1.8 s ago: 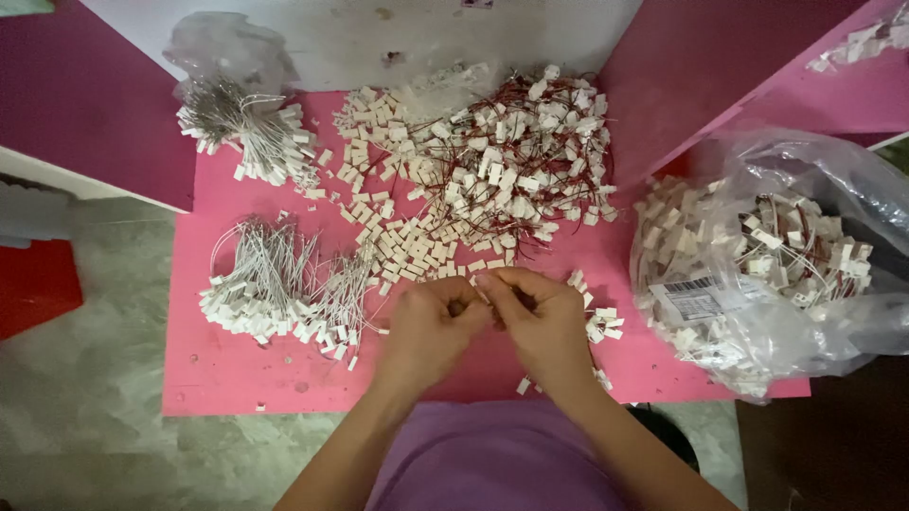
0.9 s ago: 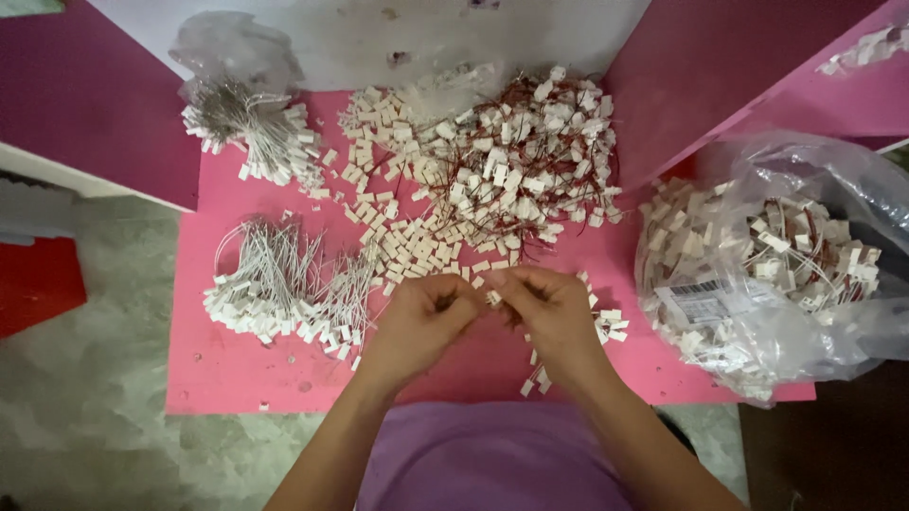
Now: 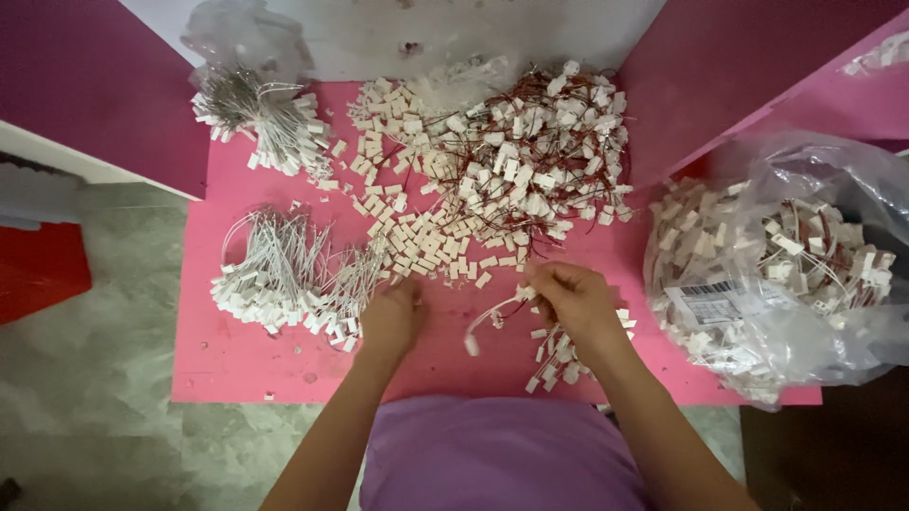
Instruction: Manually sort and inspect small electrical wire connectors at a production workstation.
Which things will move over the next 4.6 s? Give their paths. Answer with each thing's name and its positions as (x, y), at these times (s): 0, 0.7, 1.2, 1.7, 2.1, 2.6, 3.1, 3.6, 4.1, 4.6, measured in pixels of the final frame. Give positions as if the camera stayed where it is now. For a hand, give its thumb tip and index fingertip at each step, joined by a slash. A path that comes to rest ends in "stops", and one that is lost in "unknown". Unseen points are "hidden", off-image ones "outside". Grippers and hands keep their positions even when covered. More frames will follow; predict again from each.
white connector with red and white wires: (523, 294) (487, 304) (496, 292) (500, 283) (493, 287) (500, 285) (505, 294) hidden hidden hidden
left hand: (419, 300)/(417, 293) (466, 279)/(465, 269) (481, 295)/(487, 277) (490, 298)/(497, 268) (485, 297)/(489, 270) (490, 297)/(494, 272) (498, 309)/(504, 280) (469, 321)/(469, 312) (460, 314)/(459, 306) (465, 256)/(466, 241)
right hand: (532, 272)/(525, 287) (482, 285)/(472, 286) (503, 274)/(497, 278) (512, 263)/(510, 270) (504, 267)/(503, 276) (508, 263)/(510, 275) (507, 274)/(505, 288) (594, 266)/(604, 257) (511, 229)/(512, 224) (541, 209)/(530, 213)

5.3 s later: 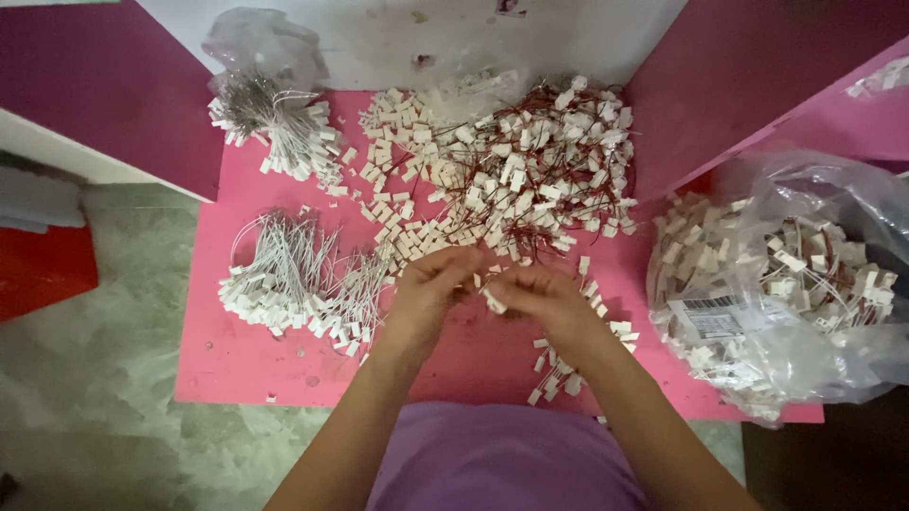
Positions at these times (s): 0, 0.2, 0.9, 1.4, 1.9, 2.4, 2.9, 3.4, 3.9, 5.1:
red wire with round white end: (486, 290) (489, 285) (476, 313) (498, 295) (471, 339) (434, 342) (449, 333) (439, 344) (454, 329) (488, 332)
small white connector housing: hidden hidden hidden hidden hidden (483, 291) (495, 296) (488, 302) (490, 293) (510, 308)
left hand: (473, 259)/(487, 260) (472, 271)/(494, 265) (463, 269)/(471, 266) (497, 300)/(504, 296) (482, 304)/(490, 305) (447, 307)/(453, 311) (467, 314)/(470, 313) (464, 319)/(462, 327) (472, 302)/(479, 305) (443, 296)/(446, 297)
right hand: (498, 292)/(488, 296) (505, 291)/(491, 296) (482, 338)/(470, 353) (522, 284)/(513, 281) (513, 279)/(506, 280) (496, 303)/(485, 287) (507, 288)/(488, 287) (496, 293)/(480, 291) (504, 282)/(489, 269) (512, 292)/(506, 302)

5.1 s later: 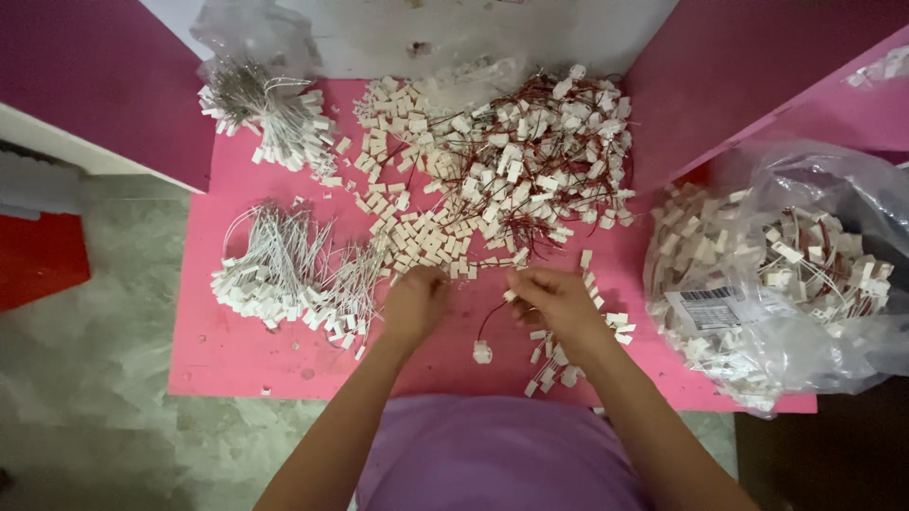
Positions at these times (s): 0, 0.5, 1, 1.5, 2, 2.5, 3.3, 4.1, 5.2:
red wire with round white end: (487, 319) (489, 330) (474, 319) (474, 302) (478, 310) (503, 329) (484, 357) (513, 366) (543, 384)
small white connector housing: (510, 295) (506, 300) (499, 285) (501, 282) (495, 294) (508, 296) (455, 328) (475, 343) (510, 361)
white wire with white plug: hidden hidden hidden hidden hidden hidden (419, 306) (420, 304) (462, 314)
left hand: (442, 283)/(445, 284) (486, 277)/(494, 268) (491, 293)/(492, 267) (489, 300)/(493, 271) (491, 308)/(494, 284) (386, 314)/(387, 303) (422, 321)/(427, 303) (354, 304)/(352, 291) (443, 297)/(456, 291)
right hand: (512, 279)/(505, 289) (509, 276)/(494, 281) (513, 267)/(503, 270) (523, 264)/(511, 263) (508, 278)/(500, 282) (511, 270)/(510, 287) (439, 307)/(436, 317) (451, 325)/(448, 344) (481, 343)/(475, 361)

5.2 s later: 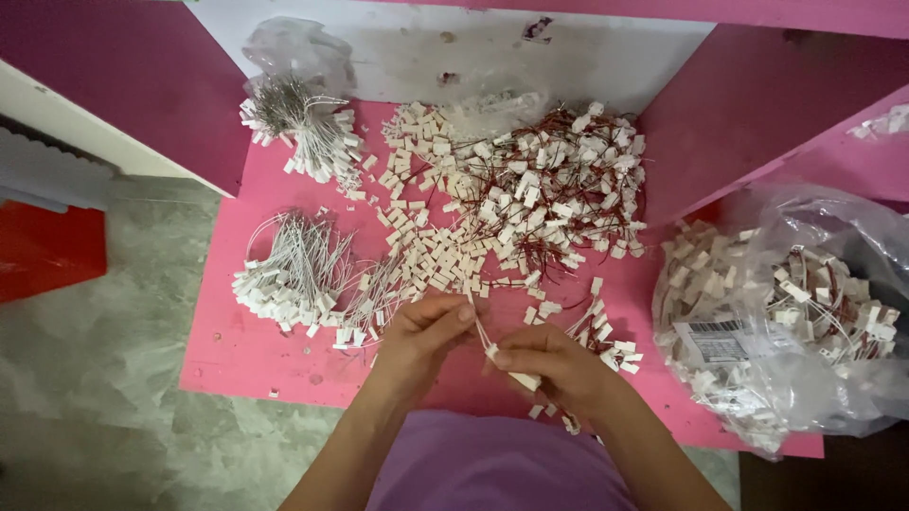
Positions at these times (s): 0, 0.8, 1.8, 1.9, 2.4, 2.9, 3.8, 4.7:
red wire with round white end: (555, 403) (556, 399) hidden hidden hidden (519, 347) (498, 352) (513, 358)
small white connector housing: (524, 379) (525, 373) (552, 330) (549, 332) (540, 329) (535, 311) (514, 322) (534, 331)
white wire with white plug: (480, 329) (494, 296) (488, 343) (487, 343) (478, 348) (499, 341) (486, 335) (488, 346)
left hand: (463, 312)/(475, 307) (488, 326)/(493, 326) (508, 317)/(516, 323) (500, 312)/(512, 321) (496, 316)/(505, 323) (510, 335)/(509, 345) (494, 329)/(498, 331) (446, 296)/(444, 302)
right hand: (497, 359)/(489, 377) (497, 346)/(488, 359) (531, 293)/(526, 307) (533, 295)/(524, 306) (531, 295)/(518, 303) (542, 285)/(530, 287) (528, 306)/(512, 302) (543, 322)/(530, 323)

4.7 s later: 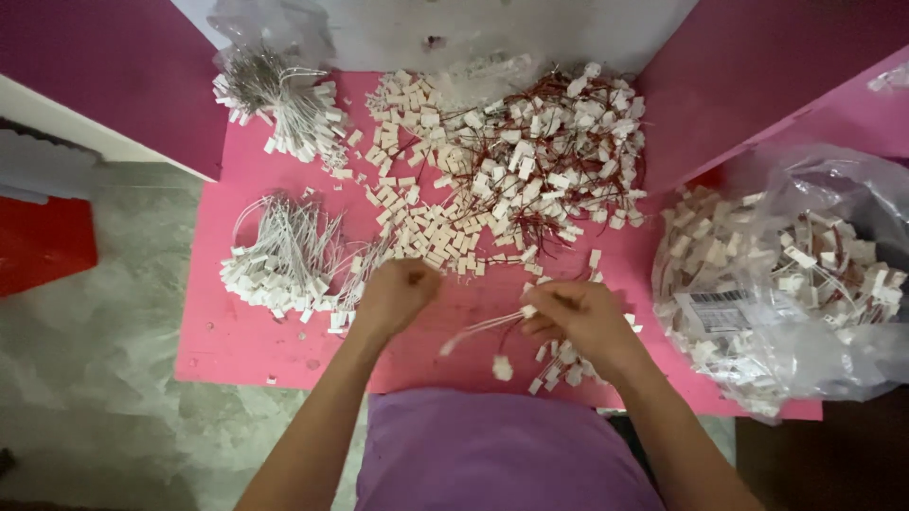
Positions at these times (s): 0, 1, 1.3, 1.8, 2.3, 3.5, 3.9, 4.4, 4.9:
red wire with round white end: (506, 339) (508, 353) (503, 349) (489, 319) (489, 327) hidden hidden hidden hidden
small white connector housing: (527, 311) (512, 315) (513, 309) (510, 295) (506, 304) hidden hidden hidden hidden
white wire with white plug: (480, 328) (473, 362) (473, 354) (475, 310) hidden hidden hidden hidden hidden
red wire with round white end: hidden hidden hidden hidden hidden (501, 254) (485, 273) (487, 306) (506, 285)
left hand: (436, 279)/(434, 284) (501, 291)/(507, 281) (505, 298)/(506, 273) (495, 305)/(500, 282) (503, 313)/(502, 294) (483, 276)/(487, 267) (478, 275)/(487, 272) (498, 281)/(508, 279) (502, 288)/(514, 293)
right hand: (535, 301)/(523, 303) (516, 296)/(505, 300) (516, 289)/(506, 295) (524, 284)/(510, 286) (518, 295)/(511, 302) (498, 260)/(498, 249) (493, 293)/(492, 287) (522, 276)/(515, 261) (526, 276)/(516, 271)

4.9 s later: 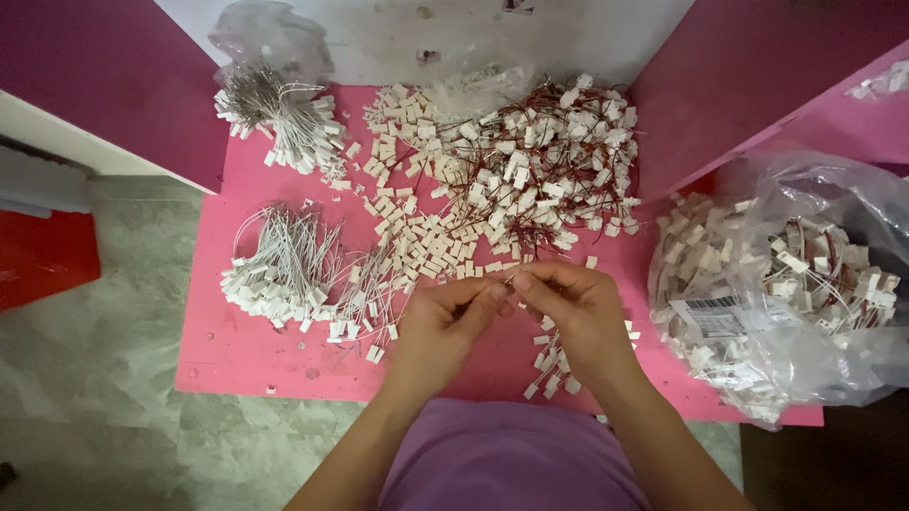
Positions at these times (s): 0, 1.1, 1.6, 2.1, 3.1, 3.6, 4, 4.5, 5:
red wire with round white end: (501, 288) (454, 298) (433, 297) (467, 295) (468, 306) (475, 302) (472, 318) (515, 310) (498, 322)
small white connector housing: hidden hidden (477, 273) (495, 285) (484, 302) (492, 292) (502, 300) (536, 304) (519, 311)
left hand: (498, 292)/(509, 296) (462, 294)/(465, 293) (429, 300)/(436, 304) (462, 302)/(467, 306) (471, 309)/(472, 313) (472, 303)/(479, 305) (477, 302)/(480, 311) (460, 290)/(458, 289) (469, 293)/(462, 282)
right hand: (522, 279)/(511, 274) (507, 273)/(502, 280) (473, 285)/(482, 259) (513, 291)/(492, 282) (493, 294)/(476, 292) (505, 290)/(489, 294) (519, 298)/(506, 290) (542, 290)/(535, 295) (520, 299)/(516, 307)

